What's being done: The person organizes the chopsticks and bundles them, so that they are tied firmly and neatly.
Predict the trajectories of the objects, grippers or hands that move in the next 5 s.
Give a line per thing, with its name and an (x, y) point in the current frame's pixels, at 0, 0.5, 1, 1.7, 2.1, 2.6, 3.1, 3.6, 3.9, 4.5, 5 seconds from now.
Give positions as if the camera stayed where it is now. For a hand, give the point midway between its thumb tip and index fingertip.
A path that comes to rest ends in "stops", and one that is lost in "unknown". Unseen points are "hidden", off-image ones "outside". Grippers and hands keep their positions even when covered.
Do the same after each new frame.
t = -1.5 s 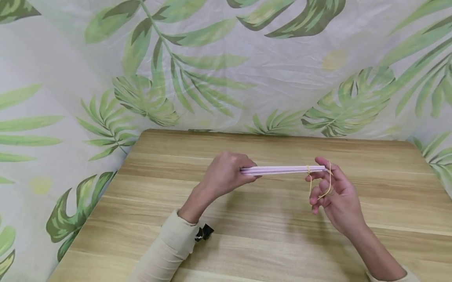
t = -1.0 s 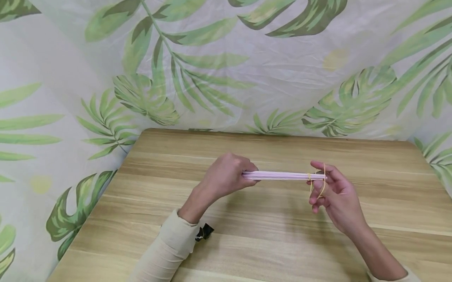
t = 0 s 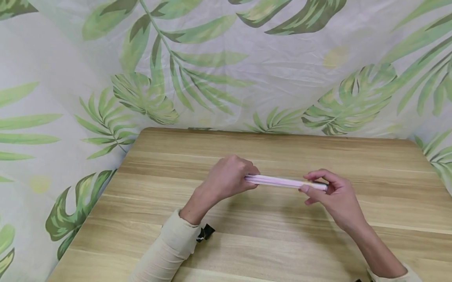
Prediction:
bundle of pale pink chopsticks: (280, 182) (277, 175) (279, 179) (285, 184) (283, 182) (282, 188) (285, 187) (282, 187) (285, 190) (286, 189) (284, 194)
yellow rubber band: (309, 186) (305, 178) (307, 182) (308, 185) (306, 182) (303, 189) (305, 187) (301, 189) (300, 191) (301, 189) (300, 194)
left hand: (245, 181) (243, 176) (246, 179) (251, 185) (251, 183) (249, 188) (253, 188) (250, 188) (254, 191) (256, 191) (258, 195)
right hand: (294, 183) (300, 180) (299, 183) (293, 186) (298, 184) (289, 190) (293, 187) (292, 190) (288, 191) (293, 192) (287, 195)

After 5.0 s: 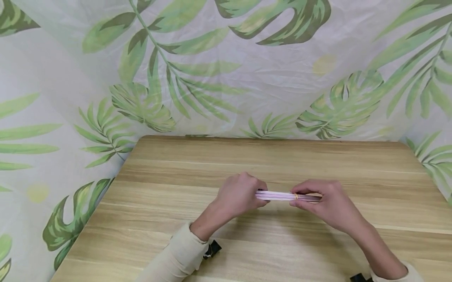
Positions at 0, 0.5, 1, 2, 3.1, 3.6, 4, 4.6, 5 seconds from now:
bundle of pale pink chopsticks: (280, 197) (279, 194) (279, 198) (278, 197) (279, 192) (275, 188) (275, 187) (272, 186) (268, 187)
yellow rubber band: (295, 197) (292, 195) (292, 198) (287, 198) (280, 191) (279, 188) (280, 187) (275, 186) (271, 187)
left hand: (255, 199) (253, 197) (257, 201) (257, 202) (252, 195) (242, 189) (237, 188) (230, 185) (225, 185)
right hand: (282, 198) (284, 198) (280, 199) (280, 200) (287, 195) (292, 191) stops

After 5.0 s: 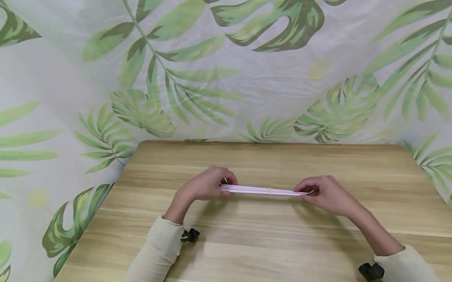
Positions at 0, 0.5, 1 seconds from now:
right hand: (288, 195) (283, 197) (281, 200)

